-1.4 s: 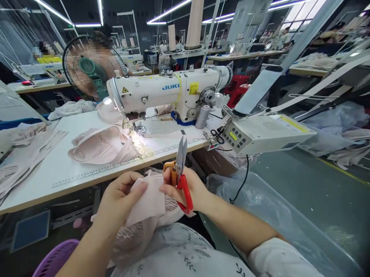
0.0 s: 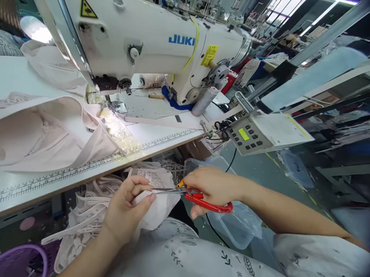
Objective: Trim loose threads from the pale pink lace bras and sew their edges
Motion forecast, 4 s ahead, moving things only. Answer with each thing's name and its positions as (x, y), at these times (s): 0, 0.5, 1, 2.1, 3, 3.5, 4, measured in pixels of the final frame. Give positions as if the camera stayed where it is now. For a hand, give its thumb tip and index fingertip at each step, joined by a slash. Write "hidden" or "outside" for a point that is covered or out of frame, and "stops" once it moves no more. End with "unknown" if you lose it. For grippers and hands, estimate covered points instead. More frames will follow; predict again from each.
red and orange handled scissors: (194, 195) (167, 169) (165, 165) (178, 167) (184, 174) (186, 176) (187, 176)
pale pink lace bra: (153, 209) (145, 201) (144, 197) (153, 196) (153, 195) stops
left hand: (157, 193)/(147, 186) (145, 183)/(137, 177) (138, 178)/(136, 181) (158, 170)/(156, 174) (155, 168)/(149, 174) (156, 169)/(152, 174) (158, 167)/(154, 173)
right hand: (188, 218)/(200, 194) (156, 186)/(158, 180) (153, 185)/(156, 175) (176, 191)/(183, 172) (177, 189)/(188, 175) (180, 195)/(188, 176) (178, 193)/(190, 178)

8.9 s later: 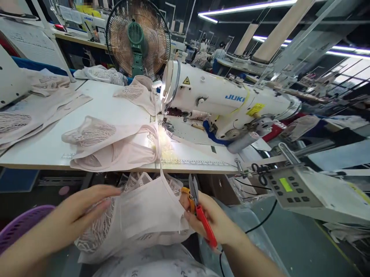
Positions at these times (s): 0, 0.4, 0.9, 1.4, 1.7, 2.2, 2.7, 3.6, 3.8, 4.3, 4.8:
red and orange handled scissors: (198, 209) (200, 211) (199, 211) (183, 184) (179, 179) (181, 190) (189, 203) (192, 202) (189, 203) (192, 202) (193, 218)
pale pink lace bra: (136, 219) (151, 218) (144, 215) (141, 210) (138, 211) (154, 207) (160, 204) (169, 204) (173, 209) (167, 207) (166, 210)
left hand: (124, 200)/(133, 193) (155, 183)/(151, 195) (154, 187)/(140, 199) (153, 188)/(141, 198) (151, 187)/(139, 196) (154, 196)/(159, 205) (154, 184)/(150, 183) (163, 190)/(170, 174) (178, 199)/(177, 200) (175, 191)/(168, 198) (173, 192)/(169, 198)
right hand: (186, 219)/(192, 213) (185, 215)/(191, 214) (185, 220)/(187, 215) (176, 197)/(188, 189) (172, 194)/(185, 183) (170, 200)/(175, 195) (176, 201)/(187, 203) (182, 200)/(194, 203) (181, 202)/(194, 204) (178, 207)/(181, 203) (185, 234)/(194, 221)

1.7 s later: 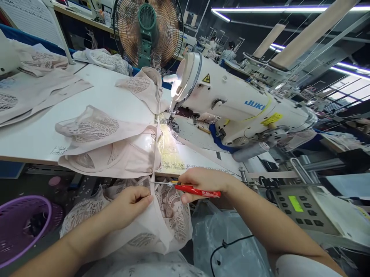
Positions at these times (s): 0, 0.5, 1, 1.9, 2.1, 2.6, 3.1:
red and orange handled scissors: (186, 188) (189, 202) (195, 214) (198, 215) (195, 215) (198, 215) (196, 231)
pale pink lace bra: (139, 223) (159, 221) (164, 215) (173, 217) (178, 223) (172, 220) (170, 223)
left hand: (154, 195)/(140, 204) (159, 207)/(164, 220) (158, 190)/(153, 189) (168, 199)/(178, 183) (184, 211)/(182, 211) (181, 201)/(171, 208) (179, 202)/(172, 208)
right hand: (179, 205)/(192, 193) (178, 216)/(181, 206) (181, 212)/(192, 214) (187, 211)/(200, 215) (186, 214)/(200, 217) (184, 221)/(186, 215) (187, 249)/(197, 234)

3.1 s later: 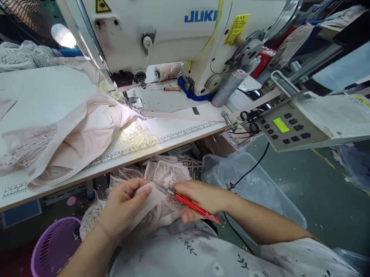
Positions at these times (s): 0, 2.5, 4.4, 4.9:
red and orange handled scissors: (184, 199) (294, 142) (73, 105) (159, 229)
pale pink lace bra: (147, 209) (116, 223) (133, 211) hidden
pale pink lace bra: (72, 138) (72, 138) outside (119, 219)
left hand: (151, 186)/(150, 193) (116, 248)/(123, 224) unknown
right hand: (178, 218)/(185, 202) (258, 133)/(260, 143) (52, 116)/(75, 112) (142, 263)/(163, 233)

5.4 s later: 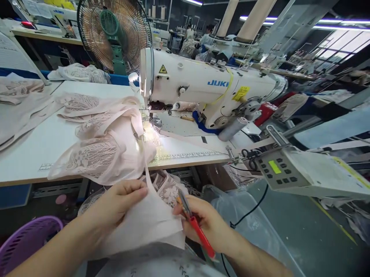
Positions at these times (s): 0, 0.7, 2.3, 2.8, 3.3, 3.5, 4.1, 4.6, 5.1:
red and orange handled scissors: (192, 219) (181, 186) (197, 194) (192, 200) (194, 197) (197, 195) (195, 213) (195, 188) (203, 187)
pale pink lace bra: (145, 219) (143, 211) (152, 209) (153, 211) (155, 211) (166, 212) (154, 213) (145, 212) (161, 210)
left hand: (152, 189)/(149, 201) (148, 193)/(137, 203) unknown
right hand: (178, 224)/(180, 222) (184, 199)/(184, 197) (176, 210)/(179, 203) (172, 205)/(179, 204) (173, 201)/(184, 204) (175, 203)/(187, 206) (180, 232)/(191, 220) (164, 214)/(164, 195) (177, 203)/(179, 191)

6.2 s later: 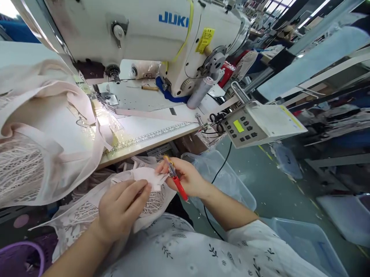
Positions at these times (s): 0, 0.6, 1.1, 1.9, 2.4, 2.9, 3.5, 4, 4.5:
red and orange handled scissors: (175, 178) (180, 163) (179, 154) (163, 132) (158, 125) stops
pale pink lace bra: (142, 199) (137, 197) (132, 196) (129, 204) (128, 204) (128, 205) (130, 198) (124, 197) (112, 202)
left hand: (141, 192)/(151, 189) (137, 175)/(142, 167) (127, 174)/(117, 154) (122, 177)/(127, 170) (122, 180)/(114, 167) (125, 182)/(124, 175) (102, 188)/(104, 191) (91, 197)/(91, 198) (96, 209)/(98, 190)
right hand: (163, 183)/(165, 176) (161, 173)/(169, 168) (161, 165)/(171, 163) (163, 137)/(168, 135) (133, 182)/(135, 182) (135, 178)/(142, 181) (140, 182)/(146, 181) (139, 174)/(136, 165) (130, 181)/(131, 185)

